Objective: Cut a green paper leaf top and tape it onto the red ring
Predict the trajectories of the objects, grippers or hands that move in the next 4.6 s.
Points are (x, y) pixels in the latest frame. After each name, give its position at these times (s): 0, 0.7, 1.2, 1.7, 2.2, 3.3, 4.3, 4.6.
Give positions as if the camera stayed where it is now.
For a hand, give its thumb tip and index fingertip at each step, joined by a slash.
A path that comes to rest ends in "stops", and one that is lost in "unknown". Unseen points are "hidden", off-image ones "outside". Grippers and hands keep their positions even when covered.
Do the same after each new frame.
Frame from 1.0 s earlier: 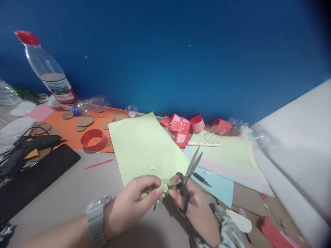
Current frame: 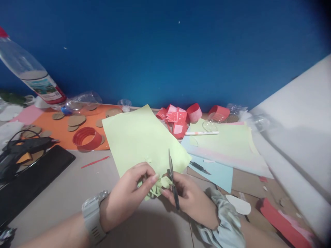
black-handled scissors: (173, 182) (182, 181) (213, 162) (188, 168) (177, 171) (168, 169) (165, 178) (165, 178)
green paper leaf cutout: (157, 186) (153, 168) (154, 159) (163, 178) (158, 182) (145, 156) (145, 159) (146, 160)
green paper offcut: (167, 183) (165, 182) (176, 171) hidden hidden hidden hidden hidden
left hand: (157, 175)/(153, 186) (148, 160)/(146, 173) (150, 161)/(150, 169) (160, 179)/(158, 188) (157, 171)/(153, 183) (141, 155)/(145, 160) (137, 155)/(140, 163) (137, 154)/(140, 163)
right hand: (159, 189)/(165, 191) (174, 177)/(178, 175) (189, 161)/(184, 150) (168, 173)/(171, 176) (167, 177)/(162, 178) (183, 175)/(182, 180) (182, 179)/(175, 179) (184, 181)/(175, 173)

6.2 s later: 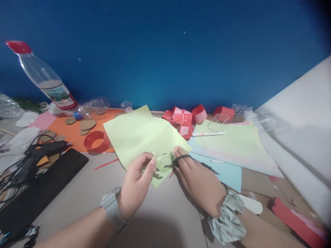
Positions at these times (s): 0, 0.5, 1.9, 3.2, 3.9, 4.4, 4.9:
green paper leaf cutout: (162, 162) (161, 161) (169, 180) (168, 167) (170, 172) (172, 169) (179, 168)
red ring: (97, 142) (97, 142) (97, 142) (97, 142) (97, 142) (115, 154) (132, 165)
left hand: (155, 158)/(157, 167) (154, 155)/(154, 166) (167, 174)/(167, 184) (165, 164)/(167, 170) (166, 171)/(166, 174) unknown
right hand: (181, 168)/(174, 152) (191, 168)/(175, 150) (190, 171)/(175, 154) (183, 172)/(176, 166) (178, 174)/(183, 186) (179, 175)/(182, 188) (186, 172)/(187, 181)

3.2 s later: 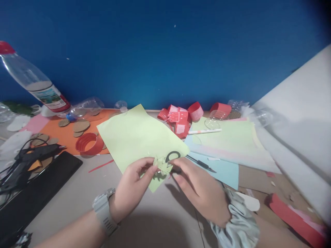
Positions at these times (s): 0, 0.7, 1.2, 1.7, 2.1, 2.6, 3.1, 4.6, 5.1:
green paper leaf cutout: (162, 167) (165, 172) (167, 169) (173, 168) (177, 163) (174, 163) (172, 166) (177, 168) (182, 169)
red ring: (89, 145) (89, 145) (108, 156) (126, 166) (160, 181) (162, 186) (162, 188) (156, 187) (157, 187)
left hand: (159, 164)/(161, 170) (161, 172)/(161, 174) unknown
right hand: (177, 171)/(171, 166) (173, 174)/(177, 186) (173, 174)/(177, 188) (180, 172)/(182, 181) (182, 170)/(182, 178) (179, 166)/(182, 176) (178, 173)/(180, 183) (184, 168)/(189, 178) (190, 170)/(192, 182)

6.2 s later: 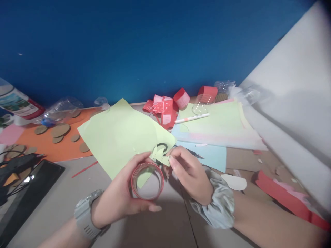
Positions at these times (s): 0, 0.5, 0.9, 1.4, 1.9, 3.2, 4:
green paper leaf cutout: (161, 156) (165, 158) (162, 163) (161, 169) (160, 168) (162, 175) (158, 163)
red ring: (147, 181) (137, 195) (145, 190) (143, 189) (146, 195) (152, 196) (150, 187)
left hand: (158, 210)/(151, 154) (102, 247)/(154, 173) (140, 246)/(159, 172) (145, 245)/(158, 182) (156, 239)/(158, 176) (162, 237)/(161, 171) (157, 204)/(156, 167)
right hand: (170, 157)/(172, 167) (175, 158)/(177, 169) (171, 162)/(176, 173) (170, 169)/(176, 180) (171, 169)/(177, 179) (161, 188)/(171, 187) (158, 165)/(165, 178)

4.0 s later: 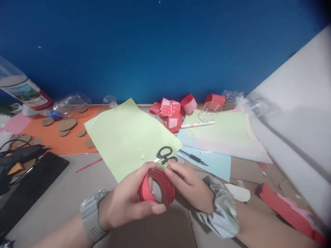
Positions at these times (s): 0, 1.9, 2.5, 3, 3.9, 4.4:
green paper leaf cutout: (164, 166) (175, 160) (176, 163) (156, 176) (151, 161) (180, 133)
red ring: (157, 189) (157, 185) (147, 195) (154, 209) (149, 191) (127, 167)
left hand: (164, 207)/(163, 170) (158, 193)/(159, 163) (150, 210)/(156, 162) (151, 244)/(163, 196) (153, 200)/(160, 165) (145, 172)/(127, 148)
right hand: (165, 168)/(170, 181) (185, 169)/(174, 156) (182, 156)/(168, 162) (165, 173)/(147, 185) (159, 160)/(166, 167) (183, 139)/(194, 155)

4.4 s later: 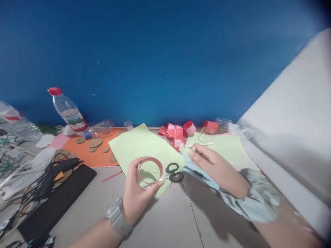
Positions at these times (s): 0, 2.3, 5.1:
green paper leaf cutout: (185, 151) (170, 203) (170, 203)
red ring: (150, 173) (113, 179) (113, 179)
large green paper sheet: (144, 150) (144, 150) (249, 144)
left hand: (161, 178)/(148, 160) (168, 197)/(171, 174) (167, 199)/(166, 176)
right hand: (187, 155)/(195, 166) (194, 178)/(192, 162) (234, 161)/(245, 145)

